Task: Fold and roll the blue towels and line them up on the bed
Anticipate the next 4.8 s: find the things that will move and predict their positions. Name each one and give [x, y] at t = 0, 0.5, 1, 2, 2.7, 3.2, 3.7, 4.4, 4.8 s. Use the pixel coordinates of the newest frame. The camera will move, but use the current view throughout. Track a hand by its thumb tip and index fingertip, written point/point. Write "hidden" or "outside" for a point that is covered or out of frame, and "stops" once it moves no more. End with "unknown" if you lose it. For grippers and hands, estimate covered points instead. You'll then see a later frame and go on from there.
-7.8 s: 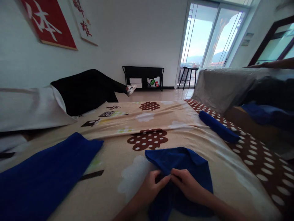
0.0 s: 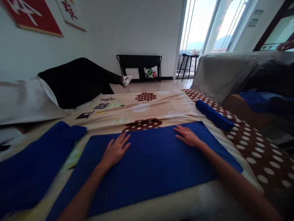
blue towel: [152, 164] [151, 163] [152, 162] [152, 158] [174, 169] [162, 124] [159, 107] [155, 111] [151, 109]
left hand: [129, 144]/[130, 136] [100, 156]/[100, 144] [101, 184]/[103, 165] [155, 127]/[153, 124] [135, 95]/[132, 94] [73, 54]/[72, 45] [84, 62]/[79, 54] [80, 66]/[72, 55] [104, 69]/[98, 68]
right hand: [176, 137]/[173, 129] [201, 136]/[200, 128] [219, 186]/[216, 172] [168, 194]/[163, 194] [250, 162]/[252, 148] [280, 53]/[254, 53] [233, 50]/[232, 51] [228, 49]/[227, 71] [193, 65]/[194, 75]

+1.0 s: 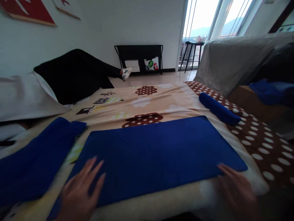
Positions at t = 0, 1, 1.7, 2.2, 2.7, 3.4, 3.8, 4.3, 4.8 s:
blue towel: [152, 158] [152, 154] [174, 169] [159, 123] [156, 102] [152, 106] [150, 104] [154, 148] [157, 166]
left hand: [101, 179]/[102, 161] [155, 122]/[153, 119] [130, 89]/[127, 88] [33, 33]/[39, 23] [54, 46]/[51, 37] [54, 53]/[46, 39] [93, 59]/[86, 58] [108, 192]/[112, 190] outside
right hand: [220, 183]/[218, 169] [168, 190]/[163, 190] [265, 170]/[268, 152] outside/[282, 26] [253, 25]/[249, 28] [245, 22]/[240, 56] [197, 51]/[198, 64] [206, 156]/[204, 157] [211, 194]/[206, 197]

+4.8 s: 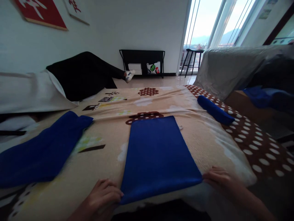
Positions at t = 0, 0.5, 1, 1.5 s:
blue towel: [157, 157] [158, 158] [159, 153] [156, 151]
left hand: [115, 200]/[121, 202] [148, 135]/[151, 128] [143, 128]/[142, 121] [158, 176]/[160, 158]
right hand: [205, 181]/[201, 183] [161, 134]/[160, 125] [168, 124]/[168, 117] [167, 170]/[161, 153]

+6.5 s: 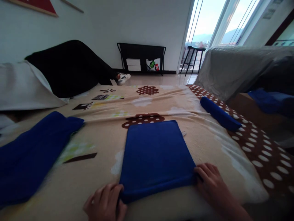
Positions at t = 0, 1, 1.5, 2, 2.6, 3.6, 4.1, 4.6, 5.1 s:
blue towel: [156, 158] [157, 156] [157, 157] [156, 152] [156, 160] [155, 162] [158, 162] [156, 163] [155, 165]
right hand: [200, 177]/[194, 172] [186, 181]/[184, 163] [192, 172]/[188, 157] [197, 172]/[188, 169] [173, 176]/[167, 163] [166, 150]/[161, 137] [188, 156]/[182, 145] [196, 173]/[187, 167] [174, 186]/[168, 170]

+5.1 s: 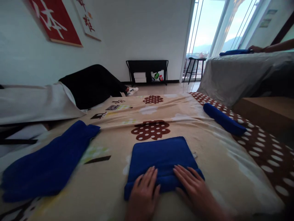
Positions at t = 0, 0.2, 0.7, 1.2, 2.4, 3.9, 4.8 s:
left hand: [156, 187]/[161, 171] [143, 188]/[150, 172] [152, 181]/[155, 164] [144, 155]/[146, 143] [142, 189]/[150, 173] [144, 175]/[144, 161] [153, 178]/[156, 159]
right hand: [180, 187]/[174, 171] [192, 184]/[187, 168] [181, 185]/[173, 167] [182, 151]/[178, 141] [190, 178]/[182, 170] [179, 159]/[176, 150] [177, 168]/[166, 158]

